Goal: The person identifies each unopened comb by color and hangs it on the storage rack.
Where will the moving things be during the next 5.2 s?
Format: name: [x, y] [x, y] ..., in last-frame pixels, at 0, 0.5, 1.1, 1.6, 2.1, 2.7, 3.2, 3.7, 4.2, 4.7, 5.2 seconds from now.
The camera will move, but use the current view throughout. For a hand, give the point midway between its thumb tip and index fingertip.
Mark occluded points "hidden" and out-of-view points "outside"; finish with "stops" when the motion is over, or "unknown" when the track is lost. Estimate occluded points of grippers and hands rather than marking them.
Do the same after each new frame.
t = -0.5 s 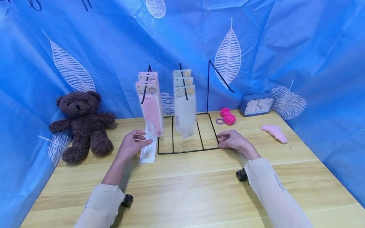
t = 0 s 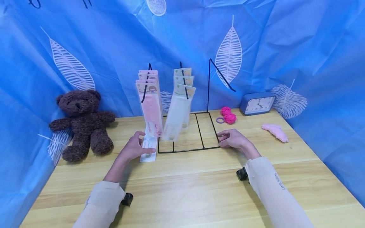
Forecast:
packaged pale green comb: [149, 141] [147, 141] [143, 141] [137, 134] [129, 123] [116, 101] [121, 92] [144, 95] [162, 110] [164, 118] [163, 118]
left hand: [148, 142] [145, 144] [140, 149] [134, 145] [121, 136] [112, 124] [118, 122] [129, 124] [139, 129] [141, 133] [140, 134]

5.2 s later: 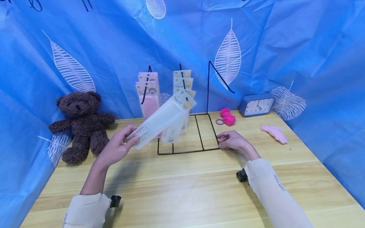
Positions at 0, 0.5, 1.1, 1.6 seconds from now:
packaged pale green comb: [163, 119] [162, 115] [169, 112] [174, 117]
left hand: [139, 135] [145, 132] [154, 132] [162, 136]

